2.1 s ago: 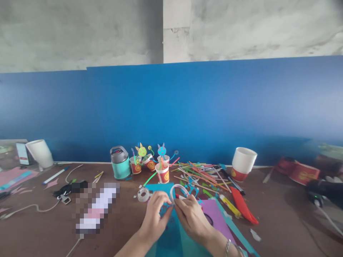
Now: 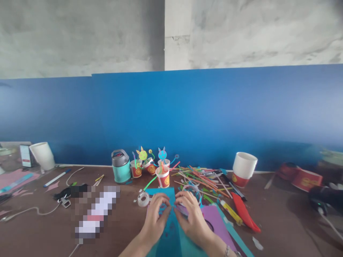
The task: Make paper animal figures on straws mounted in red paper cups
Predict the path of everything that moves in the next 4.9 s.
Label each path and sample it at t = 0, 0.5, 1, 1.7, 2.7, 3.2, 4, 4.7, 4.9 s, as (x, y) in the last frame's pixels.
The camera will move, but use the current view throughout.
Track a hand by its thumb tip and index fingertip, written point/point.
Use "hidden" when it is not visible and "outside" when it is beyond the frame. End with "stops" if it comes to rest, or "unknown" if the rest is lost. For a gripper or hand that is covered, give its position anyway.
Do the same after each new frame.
red paper cup with straws: (163, 178) (163, 178) (167, 189) (174, 211) (173, 218) (170, 218) (173, 225) (174, 201) (174, 201)
right hand: (178, 207)/(175, 206) (178, 206)/(176, 209) (184, 198)/(183, 202) (178, 191)/(178, 180) (176, 190)/(177, 193) (176, 191)/(174, 193) (178, 194)/(179, 199) (176, 189)/(175, 195) (176, 190)/(175, 197)

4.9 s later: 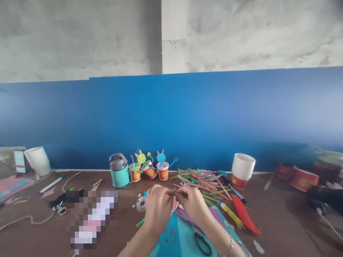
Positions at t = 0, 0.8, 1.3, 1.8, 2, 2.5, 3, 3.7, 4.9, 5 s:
red paper cup with straws: (174, 206) (172, 216) (173, 218) (171, 216) (172, 214) (172, 218) (163, 207) (160, 203) (172, 219) (172, 219)
round blue paper face cutout: (168, 238) (168, 238) (168, 238) (168, 238) (168, 238) (168, 238) (168, 238) (164, 235) (174, 190) (174, 190)
left hand: (171, 194)/(174, 197) (170, 194)/(174, 198) (173, 196)/(175, 200) (168, 194)/(172, 196) (170, 193)/(173, 197) (170, 196)/(173, 197) (163, 187)/(164, 185) (160, 182)/(162, 182) (172, 198)/(177, 193) (172, 198)/(177, 192)
right hand: (175, 193)/(175, 201) (176, 193)/(175, 200) (178, 196)/(178, 201) (176, 193)/(174, 199) (176, 194)/(174, 200) (179, 196)/(179, 199) (190, 188)/(188, 190) (174, 238)/(165, 225) (183, 190)/(174, 182) (182, 190)/(174, 182)

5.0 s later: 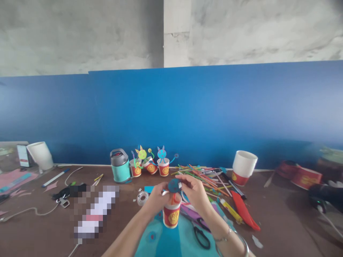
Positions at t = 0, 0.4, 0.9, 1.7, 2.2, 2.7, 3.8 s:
left hand: (172, 193)/(177, 188) (173, 193)/(176, 189) (173, 191)/(175, 190) (175, 194)/(176, 191) (176, 196)/(181, 197) (174, 197)/(180, 197) (175, 194)/(177, 193)
right hand: (183, 185)/(174, 177) (182, 185)/(175, 178) (183, 183)/(176, 177) (179, 187)/(182, 194) (181, 191)/(181, 196) (182, 193)/(178, 198) (180, 189)/(180, 195)

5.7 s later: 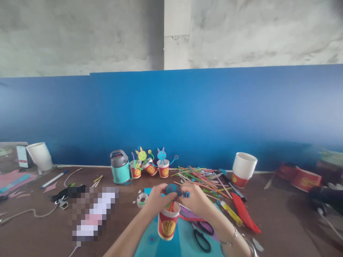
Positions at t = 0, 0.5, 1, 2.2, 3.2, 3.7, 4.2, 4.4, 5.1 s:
white tape roll: hidden (189, 198) (189, 198) (189, 198) (189, 198) (187, 196) (183, 191) (180, 188) (174, 188)
red paper cup with straws: (168, 223) (163, 212) (172, 210) (169, 212) (176, 232) stops
round blue paper face cutout: (173, 191) (159, 180) (162, 180) (161, 181) (174, 207) stops
left hand: (174, 194)/(175, 197) (164, 180)/(163, 181) (168, 184)/(167, 182) (168, 188)/(166, 188) (161, 198)/(164, 191) (161, 206)/(165, 203) (169, 198)/(175, 190) (173, 201)/(180, 185) (172, 192)/(172, 195)
right hand: (177, 198)/(181, 203) (192, 193)/(188, 194) (179, 212)/(173, 193) (181, 190)/(176, 191) (199, 196)/(193, 194) (191, 202)/(187, 207) (185, 196)/(184, 199) (180, 192)/(181, 196) (177, 195)/(175, 197)

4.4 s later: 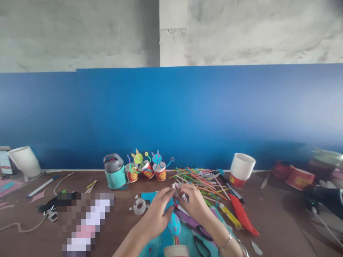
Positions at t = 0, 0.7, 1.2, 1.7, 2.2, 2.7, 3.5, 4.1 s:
white tape roll: (178, 192) (172, 193) (171, 190) hidden hidden hidden (196, 201) (196, 201)
left hand: (172, 207)/(178, 190) (170, 198)/(171, 201) (169, 196)/(170, 201) (167, 194)/(167, 200) (168, 197)/(169, 202) (159, 202)/(162, 200) (169, 197)/(167, 193) (169, 201)/(171, 201)
right hand: (179, 196)/(179, 200) (176, 200)/(174, 203) (173, 200)/(173, 205) (173, 196)/(173, 201) (177, 200)/(174, 200) (177, 198)/(176, 203) (172, 202)/(171, 206) (174, 204)/(173, 209)

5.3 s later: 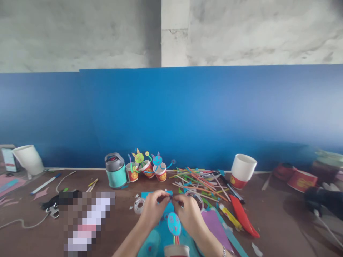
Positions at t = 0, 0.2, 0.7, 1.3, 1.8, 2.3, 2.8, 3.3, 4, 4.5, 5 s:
small blue paper ear cutout: (170, 195) (170, 194) (171, 199) (172, 200) (171, 191) (171, 193) (169, 189) (173, 200) (172, 208) (171, 207) (171, 205)
left hand: (169, 197)/(171, 199) (169, 198)/(170, 199) (172, 201)/(169, 207) (170, 198)/(170, 205) (169, 195)/(170, 204) (169, 196)/(171, 204) (168, 193)/(167, 199) (171, 200)/(170, 206) (174, 224)/(167, 218) (174, 222)/(166, 216) (172, 214)/(168, 216)
right hand: (174, 200)/(169, 203) (174, 196)/(169, 202) (175, 197)/(175, 203) (176, 197)/(175, 202) (173, 198)/(173, 207) (173, 198)/(175, 209) (179, 199)/(180, 205) (175, 196)/(173, 200) (175, 204)/(173, 209) (175, 207)/(173, 211) (174, 203)/(172, 207)

